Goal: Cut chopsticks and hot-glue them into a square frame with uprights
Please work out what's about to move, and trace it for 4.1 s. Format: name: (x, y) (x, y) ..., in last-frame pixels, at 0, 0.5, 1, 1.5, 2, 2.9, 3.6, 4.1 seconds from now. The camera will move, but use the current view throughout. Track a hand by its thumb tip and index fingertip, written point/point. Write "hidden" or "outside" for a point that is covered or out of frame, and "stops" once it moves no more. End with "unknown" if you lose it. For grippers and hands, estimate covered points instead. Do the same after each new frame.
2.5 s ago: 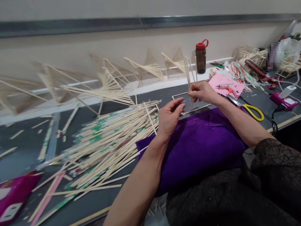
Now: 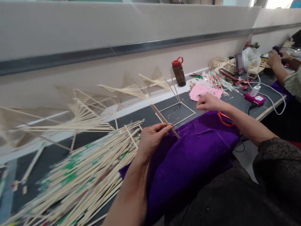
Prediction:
pair of wooden chopsticks: (165, 122) (164, 121) (158, 120) (125, 121) stops
pink hot glue gun: (206, 95) (209, 95) (214, 66) (178, 108) (177, 110) stops
left hand: (173, 126)/(172, 127) (173, 125)/(172, 127) (166, 123)/(167, 123) (132, 115)/(130, 119) (129, 116)/(126, 120) (129, 116)/(129, 120) (129, 116)/(127, 120) (131, 116)/(129, 120)
right hand: (198, 109)/(199, 112) (213, 97)/(215, 97) (200, 84)/(201, 81) (180, 121)/(177, 114) (176, 119)/(182, 122) (178, 121)/(187, 124) (177, 120)/(188, 125) (175, 120)/(186, 123)

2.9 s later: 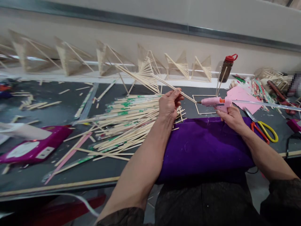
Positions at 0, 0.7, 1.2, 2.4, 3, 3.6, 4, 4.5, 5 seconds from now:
pair of wooden chopsticks: (175, 90) (175, 91) (176, 90) (176, 91) (176, 90) (176, 90) (177, 90) (180, 90) (181, 90)
pink hot glue gun: (219, 104) (219, 102) (220, 102) (219, 102) (217, 104) (222, 101) (221, 101) (222, 100) (230, 97)
left hand: (181, 88)/(179, 91) (181, 87)/(178, 90) (183, 88)/(179, 91) (183, 89)/(180, 91) (182, 88)/(179, 91) (184, 91)/(182, 94) (186, 91)/(184, 94) (187, 93)/(185, 95) (189, 95)/(187, 95)
right hand: (216, 111)/(222, 118) (216, 110)/(222, 120) (217, 109)/(222, 117) (218, 109)/(223, 118) (216, 112)/(221, 121) (221, 106)/(221, 112) (220, 105)/(218, 109) (220, 102)/(219, 106) (230, 95)/(228, 100)

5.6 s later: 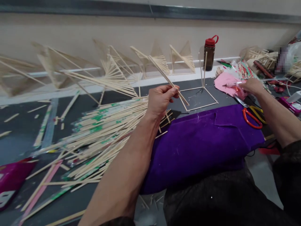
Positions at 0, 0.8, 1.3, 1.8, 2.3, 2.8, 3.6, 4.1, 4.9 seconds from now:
pair of wooden chopsticks: (169, 81) (181, 84) (182, 86) (183, 87) (184, 88) (185, 89) stops
left hand: (178, 88)/(178, 89) (185, 94)/(186, 95) (185, 95)/(187, 95) (186, 95)/(188, 97) (187, 96)/(188, 97) (190, 97)/(188, 100) (186, 97)/(188, 97) (186, 97)/(188, 97) (186, 100)/(188, 99)
right hand: (235, 86)/(247, 84) (186, 96)/(185, 97) (191, 103)/(190, 103) (192, 105)/(189, 105) (191, 103)/(187, 104) (186, 92)/(184, 94) (187, 98)/(189, 102) stops

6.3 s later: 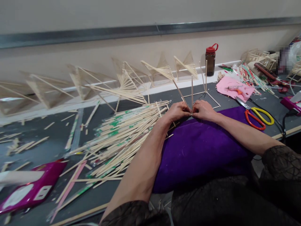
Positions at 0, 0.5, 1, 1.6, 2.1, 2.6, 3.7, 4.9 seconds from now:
left hand: (191, 115)/(192, 114) (191, 114)/(192, 115) (192, 115)/(190, 116) (190, 115)/(190, 116) (191, 114)/(189, 115) (190, 113)/(192, 112) (191, 111)/(191, 114) (191, 109)/(192, 107)
right hand: (193, 114)/(194, 115) (193, 113)/(193, 115) (193, 113)/(193, 115) (193, 114)/(193, 115) (190, 111)/(189, 107) (190, 107)/(191, 109) (190, 106)/(192, 109) (190, 109)/(191, 107)

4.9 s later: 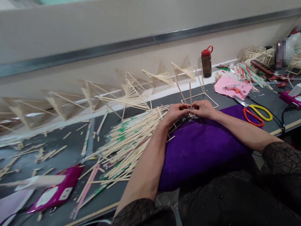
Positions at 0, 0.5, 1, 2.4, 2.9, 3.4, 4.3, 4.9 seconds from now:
left hand: (191, 111)/(191, 108) (190, 113)/(191, 111) (190, 117)/(190, 116) (190, 116)/(191, 116) unknown
right hand: (190, 111)/(190, 109) (190, 109)/(191, 110) (193, 116)/(192, 115) (192, 114)/(192, 115) (193, 113)/(192, 114) (192, 115)/(192, 115) (193, 111)/(192, 112) (193, 111)/(192, 112)

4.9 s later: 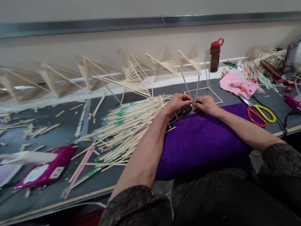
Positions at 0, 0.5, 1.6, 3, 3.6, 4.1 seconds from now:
pair of wooden chopsticks: (192, 92) (191, 93) (200, 94) (192, 89) (188, 91) (189, 91)
left hand: (191, 103)/(193, 104) (191, 103)/(191, 104) (194, 100)/(193, 97) (194, 95)/(196, 94) stops
right hand: (195, 104)/(195, 106) (195, 104)/(194, 106) (194, 104)/(192, 104) (191, 103)/(191, 104) (199, 101)/(198, 100) unknown

